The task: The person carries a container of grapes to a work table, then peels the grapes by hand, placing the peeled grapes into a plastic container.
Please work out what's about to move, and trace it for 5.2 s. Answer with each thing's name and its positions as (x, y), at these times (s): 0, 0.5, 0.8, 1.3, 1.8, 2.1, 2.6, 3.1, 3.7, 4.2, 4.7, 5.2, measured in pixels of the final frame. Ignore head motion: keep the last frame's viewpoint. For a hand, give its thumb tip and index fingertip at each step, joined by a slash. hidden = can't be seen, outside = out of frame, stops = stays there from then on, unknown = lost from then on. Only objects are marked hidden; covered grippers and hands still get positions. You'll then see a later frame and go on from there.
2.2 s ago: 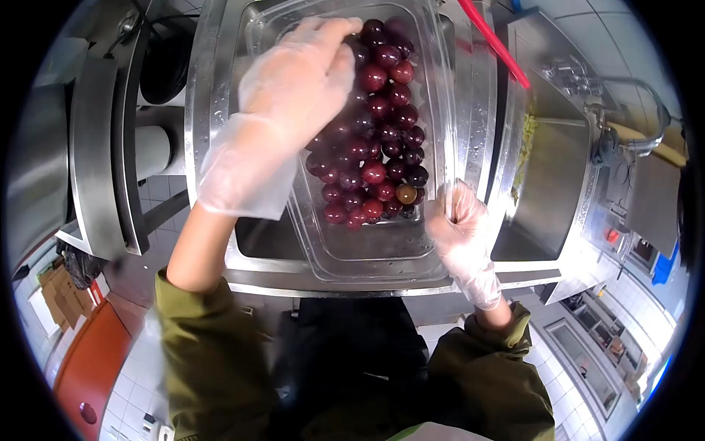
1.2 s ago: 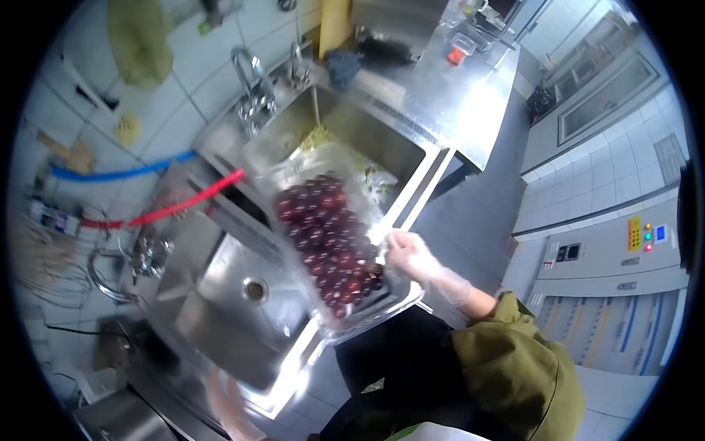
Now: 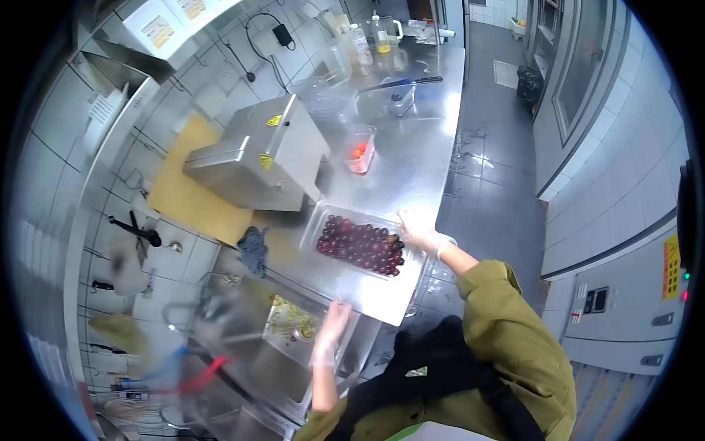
large clear container of dark grapes: (359, 244) (367, 212) stops
clear square plastic lid: hidden hidden hidden (332, 102) (374, 168) (411, 197) (397, 199) (402, 201) (402, 182) (400, 178) (404, 214) (402, 199)
small clear square container: hidden (335, 74) (335, 74) (335, 74) (335, 74) (335, 74) (335, 74) (335, 74) (331, 83) (337, 61) (409, 125) (416, 162)
left hand: (349, 308)/(338, 300) (377, 247)/(355, 258) (358, 145)/(345, 150) (315, 100)/(313, 109) (350, 191)/(357, 198) (386, 212)/(386, 223) (379, 215)/(384, 225) (385, 220)/(377, 232) (384, 197)/(382, 208) (383, 191)/(380, 205) (386, 233)/(378, 244) (352, 201)/(345, 196)
right hand: (401, 228)/(401, 215) (525, 225)/(525, 229) (495, 170)/(495, 174) (504, 147)/(504, 154) (453, 114)/(453, 119) (439, 116)/(437, 120) (448, 124)/(446, 128) (380, 99)/(378, 103) (344, 78)/(343, 82) (356, 54)/(357, 55) (430, 113)/(430, 113) (438, 141)/(441, 144)

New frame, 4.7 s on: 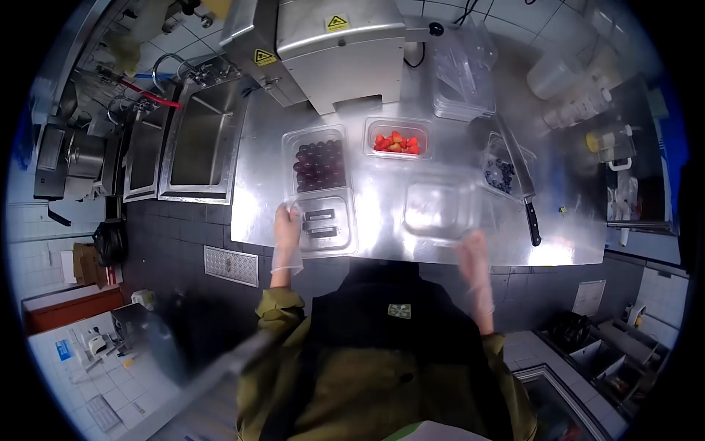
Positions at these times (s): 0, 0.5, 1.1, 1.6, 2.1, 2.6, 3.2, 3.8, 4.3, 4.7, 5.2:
small clear square container: (439, 208) (397, 224) stops
left hand: (293, 209)/(284, 204) (320, 159)/(323, 149) (384, 244)/(396, 228) (398, 235)/(397, 228) (397, 228)/(394, 225) (401, 231)/(404, 222) (398, 225)/(402, 219) (394, 230)/(400, 221) (391, 227)/(396, 223) (397, 229)/(395, 226) (393, 235)/(393, 234)
right hand: (459, 241)/(461, 240) (421, 253)/(424, 254) (400, 241)/(401, 226) (411, 246)/(414, 233) (405, 239)/(405, 225) (408, 235)/(409, 225) (403, 228)/(403, 222) (404, 222)/(406, 214) (356, 223)/(350, 215) (399, 235)/(402, 220) (401, 235)/(401, 226)

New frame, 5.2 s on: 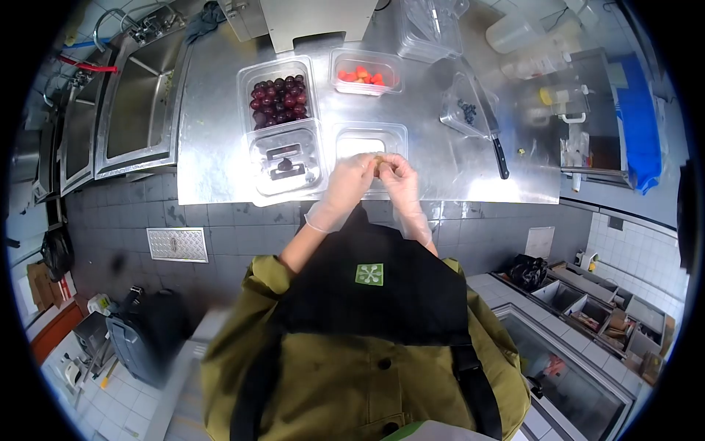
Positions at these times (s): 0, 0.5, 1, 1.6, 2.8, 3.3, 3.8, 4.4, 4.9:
grape: (378, 161) (362, 160) (368, 162) (367, 163) (373, 165) (363, 172) stops
left hand: (376, 163)/(375, 161) (360, 163)/(360, 161) (364, 160)/(365, 164) (363, 162)/(361, 166) (294, 160)/(293, 159) (275, 108)/(282, 101) (300, 132)/(305, 114) (291, 161)/(291, 155) (299, 161)/(292, 160)
right hand: (379, 166)/(377, 157) (365, 164)/(363, 158) (369, 167)/(370, 159) (365, 170)/(366, 160) (377, 172)/(375, 162) (380, 167)/(379, 162) (344, 156)/(334, 146) (305, 169)/(303, 149) (303, 169)/(301, 155)

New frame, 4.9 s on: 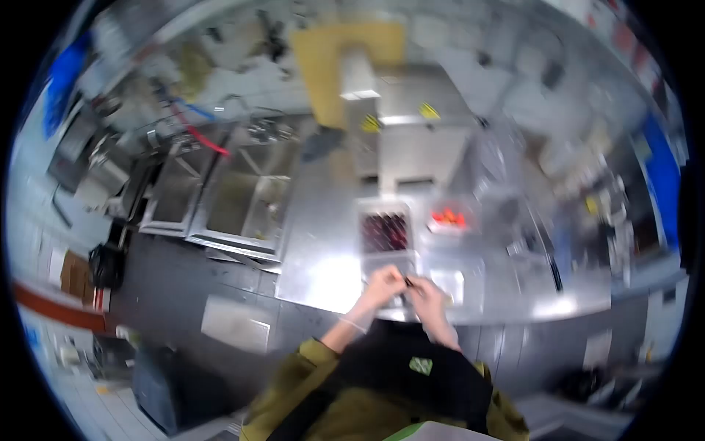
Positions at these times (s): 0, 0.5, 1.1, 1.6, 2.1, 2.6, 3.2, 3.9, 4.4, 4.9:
grape: (408, 282) (410, 274) (417, 275) (421, 275) (421, 272) (418, 273) (413, 275) (415, 281) stops
left hand: (405, 283)/(399, 281) (405, 272)/(409, 268) (414, 276)/(418, 271) (416, 275)/(420, 270) (415, 275)/(417, 267) (401, 269)/(409, 264) (409, 278)/(412, 276) (413, 284)/(413, 270) (407, 283)/(406, 279) (400, 276)/(405, 272)
right hand: (409, 289)/(409, 278) (413, 279)/(413, 268) (422, 276)/(419, 276) (418, 277)/(419, 275) (417, 271)/(418, 271) (418, 275)/(414, 275) (416, 283)/(419, 269) (418, 286)/(418, 278) (414, 287)/(412, 283) (419, 284)/(416, 280)

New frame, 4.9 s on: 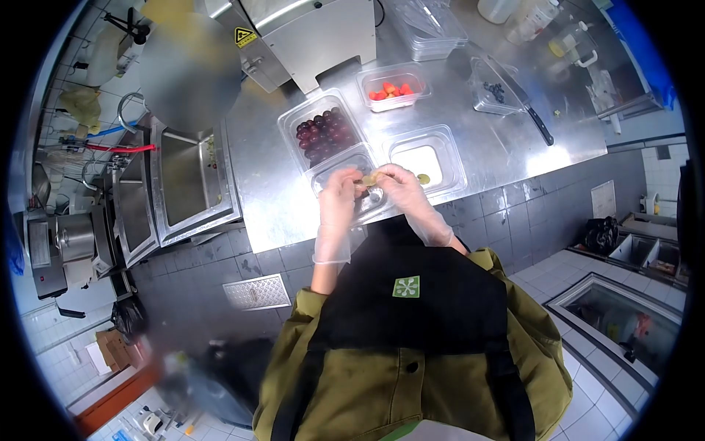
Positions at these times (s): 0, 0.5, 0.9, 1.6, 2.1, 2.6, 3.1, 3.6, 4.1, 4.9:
grape: (369, 180) (421, 171) (416, 170) stops
grape: hidden hidden (304, 144) (360, 170) (362, 179) (359, 183) (361, 173) (361, 176) (354, 180) (334, 186)
left hand: (351, 179)/(355, 171) (349, 188)/(347, 186) (320, 152)/(310, 148) (355, 184)/(355, 165) (353, 182)/(352, 179) (344, 180)/(346, 180) (360, 182)/(354, 173) (363, 181)/(363, 171) (350, 181)/(351, 167) (337, 185)/(342, 179)
right hand: (377, 179)/(373, 175) (429, 164)/(431, 167) (437, 166)/(436, 165) (368, 177)/(358, 165) (364, 186)/(361, 179) (364, 176)/(355, 177) (365, 170)/(364, 173) (364, 171)/(365, 170) (359, 182)/(358, 178) (416, 157)/(414, 144)

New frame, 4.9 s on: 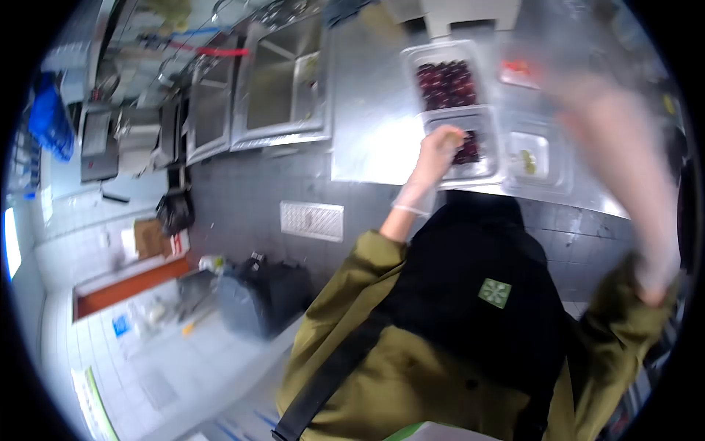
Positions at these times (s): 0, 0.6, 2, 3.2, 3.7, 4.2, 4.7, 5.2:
grape: (453, 139) (464, 148) (474, 137) (487, 138) (483, 145) (496, 147) (537, 164) hidden
left hand: (456, 139)/(462, 135) (462, 149)/(471, 147) (470, 138)/(469, 133) (480, 140)/(481, 132) (475, 137)/(479, 134) (467, 140)/(464, 140) (462, 137)/(462, 131) (438, 86)/(443, 83)
right hand: (571, 147)/(571, 133) (622, 165)/(620, 144) (475, 146)/(472, 133) (490, 140)/(487, 133) (494, 143)/(487, 138) (507, 146)/(503, 139) (553, 158)/(552, 154) (528, 152)/(524, 144)

